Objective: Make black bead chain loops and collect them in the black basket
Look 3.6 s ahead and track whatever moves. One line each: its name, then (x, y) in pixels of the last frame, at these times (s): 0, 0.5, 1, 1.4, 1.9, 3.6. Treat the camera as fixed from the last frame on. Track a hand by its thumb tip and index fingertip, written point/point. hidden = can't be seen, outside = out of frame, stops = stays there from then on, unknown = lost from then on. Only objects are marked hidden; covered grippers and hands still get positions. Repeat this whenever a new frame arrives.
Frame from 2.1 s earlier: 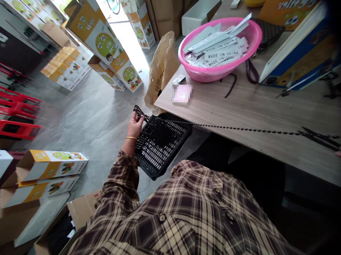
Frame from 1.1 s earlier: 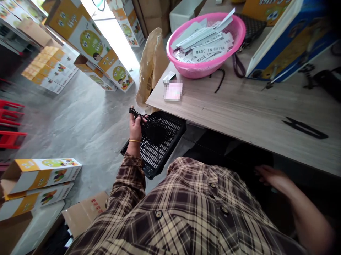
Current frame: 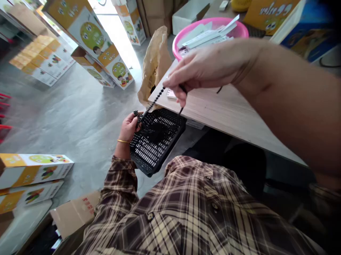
bunch of black bead chains: (145, 126) (147, 126) (148, 128) (148, 126) (154, 122) (156, 130)
long black bead chain strand: (156, 100) (169, 61) (195, 81) (181, 124) (160, 114) (191, 85)
left hand: (139, 117)/(142, 113) (137, 120)/(143, 113) (145, 124)/(146, 118) (147, 120)/(150, 114) (156, 118)/(159, 113) (153, 119)/(156, 122)
right hand: (165, 84)/(174, 96) outside/(207, 21) (220, 56)/(223, 69) (205, 116)/(206, 120) (161, 117)/(162, 117) unknown

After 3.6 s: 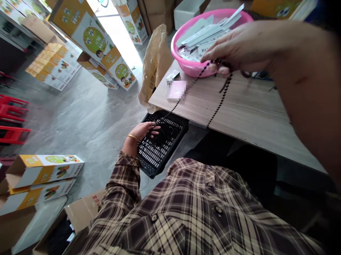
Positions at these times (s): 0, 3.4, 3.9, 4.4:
bunch of black bead chains: (158, 132) (142, 122) (152, 129) (156, 135)
long black bead chain strand: (192, 85) (244, 122) (256, 171) (201, 144)
left hand: (154, 121)/(158, 124) (133, 117)/(133, 115) (145, 130)/(144, 123) (150, 141)/(149, 135)

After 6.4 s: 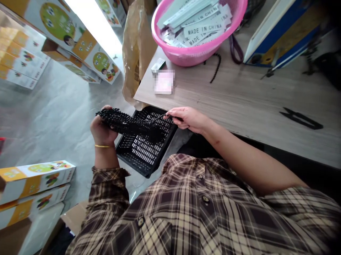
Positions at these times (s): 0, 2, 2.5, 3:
bunch of black bead chains: (127, 124) (106, 112) (113, 120) (122, 123)
left hand: (103, 111)/(109, 106) (60, 99)/(60, 99) unknown
right hand: (169, 113)/(166, 118) (154, 127)/(154, 124) (155, 114)/(157, 118) (159, 110)/(157, 110)

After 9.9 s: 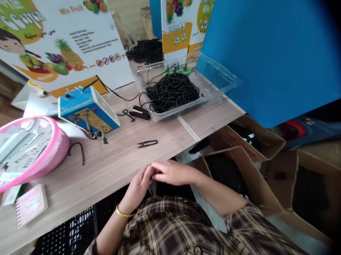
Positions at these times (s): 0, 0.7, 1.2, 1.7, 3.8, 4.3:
black bead chain strand: (151, 176) (164, 165) (165, 161) (179, 160) (124, 192) (122, 192)
left hand: (151, 169)/(156, 173) (167, 166)/(167, 174) (166, 163)/(164, 168) (176, 166)/(175, 170) outside outside
right hand: (153, 179)/(154, 177) (167, 166)/(165, 164) (165, 161)/(164, 162) (186, 151)/(184, 155) unknown

